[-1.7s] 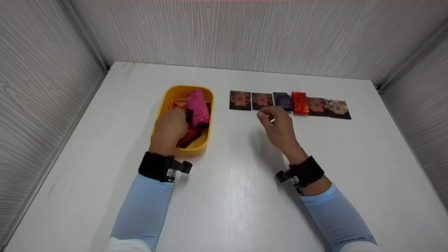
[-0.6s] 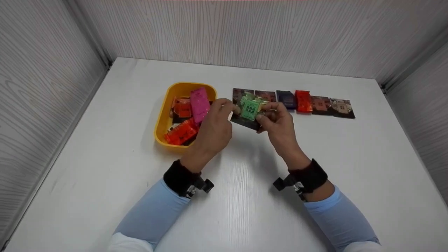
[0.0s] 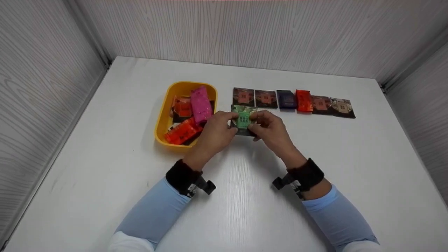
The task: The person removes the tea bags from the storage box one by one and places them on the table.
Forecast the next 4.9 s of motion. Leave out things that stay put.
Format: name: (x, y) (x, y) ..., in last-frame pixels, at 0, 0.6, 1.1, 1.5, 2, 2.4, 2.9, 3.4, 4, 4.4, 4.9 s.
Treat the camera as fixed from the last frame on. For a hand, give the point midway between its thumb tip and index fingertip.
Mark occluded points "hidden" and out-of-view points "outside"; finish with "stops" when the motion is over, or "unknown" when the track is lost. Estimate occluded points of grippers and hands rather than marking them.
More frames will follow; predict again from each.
green and black tea bag: (244, 120) (241, 129) (239, 118) (238, 118) (240, 118) stops
red foil tea packet: (183, 132) (183, 132) (183, 132) (183, 132) (183, 132) (183, 132) (195, 130) (187, 115) (239, 128) (243, 113) (263, 107)
left hand: (235, 119) (229, 136) (231, 136) (232, 136) (230, 131) (199, 108) (186, 127) (178, 122) (232, 120) (232, 111) (235, 116)
right hand: (247, 119) (243, 126) (243, 124) (245, 122) (247, 122) (247, 118) (246, 120) (250, 118) (238, 122) (247, 116) (264, 110)

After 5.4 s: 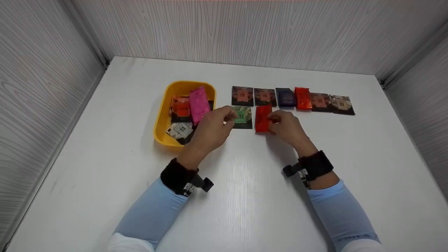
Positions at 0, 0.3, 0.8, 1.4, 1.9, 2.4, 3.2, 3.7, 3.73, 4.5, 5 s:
pink foil tea packet: (199, 104) (199, 104) (199, 104) (199, 104) (199, 104) (202, 102) (252, 98) (262, 110) (262, 110) (292, 123) (286, 122)
left hand: (233, 117) (233, 117) (232, 117) (220, 107) (198, 106) (202, 110) (239, 107) (250, 112) (251, 113) (241, 116) (239, 116)
right hand: (266, 119) (266, 120) (262, 120) (262, 120) (261, 112) (258, 113) (257, 102) (260, 109) (260, 109) (288, 115) (284, 115)

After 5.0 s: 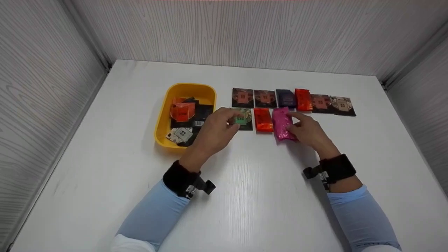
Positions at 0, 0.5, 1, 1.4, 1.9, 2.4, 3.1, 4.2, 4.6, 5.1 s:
orange and black tea bag: (183, 112) (183, 112) (183, 112) (183, 112) (189, 111) (193, 101) (244, 117) (261, 110) (289, 107) (306, 116)
left hand: (238, 118) (233, 114) (193, 107) (192, 130) (187, 121) (189, 98) (234, 115) (237, 114) (233, 113) (232, 114)
right hand: (284, 117) (284, 115) (273, 106) (263, 109) (259, 112) (257, 112) (251, 115) (264, 111) (292, 106) (308, 113)

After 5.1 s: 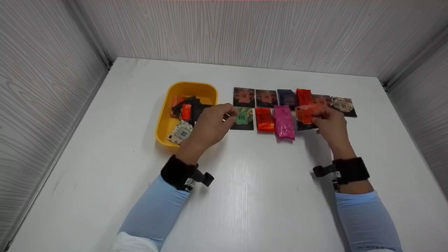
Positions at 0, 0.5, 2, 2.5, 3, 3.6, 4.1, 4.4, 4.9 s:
orange and black tea bag: (307, 116) (303, 124) stops
white and black tea bag: (199, 112) (199, 112) (199, 112) (199, 112) (209, 118) (202, 122) (214, 100) (239, 115) (248, 124)
left hand: (234, 113) (233, 114) (221, 105) (198, 101) (201, 112) (198, 109) (203, 97) (226, 107) (238, 109)
right hand: (309, 113) (304, 122) (301, 123) (305, 109) (285, 104) (279, 107) (272, 109) (264, 113) (254, 117)

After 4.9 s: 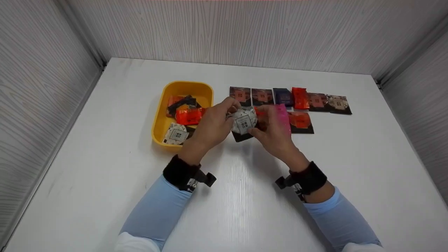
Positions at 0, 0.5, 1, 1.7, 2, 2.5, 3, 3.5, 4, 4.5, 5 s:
white and black tea bag: (244, 123) (251, 112) (253, 115) (306, 111) (320, 114) (322, 121) (321, 123) (321, 122) (322, 123) stops
white and black tea bag: (178, 134) (178, 134) (178, 134) (178, 134) (178, 134) (178, 134) (178, 134) (178, 134) (178, 134) (178, 134) (190, 138)
left hand: (234, 109) (238, 107) (242, 115) (239, 114) (238, 115) (238, 114) (237, 113) (233, 110) (200, 93) (183, 117) (181, 130)
right hand: (250, 116) (257, 110) (255, 114) (307, 106) (322, 110) (325, 116) (324, 120) (324, 120) (306, 105) (279, 104) (274, 107)

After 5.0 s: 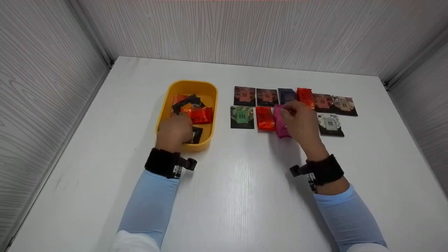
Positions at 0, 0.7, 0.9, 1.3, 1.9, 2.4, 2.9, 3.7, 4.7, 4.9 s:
white and black tea bag: (195, 135) (221, 107) (237, 113) (245, 126) (250, 117) (250, 115) (263, 111) (336, 115) (351, 126) (351, 127)
left hand: (185, 129) (213, 103) (229, 110) (242, 117) (244, 113) (241, 108) (242, 114) (239, 116) stops
right hand: (279, 107) (268, 110) (257, 115) (247, 121) (258, 109) (255, 112) (264, 111) (335, 111) (353, 123) (350, 124)

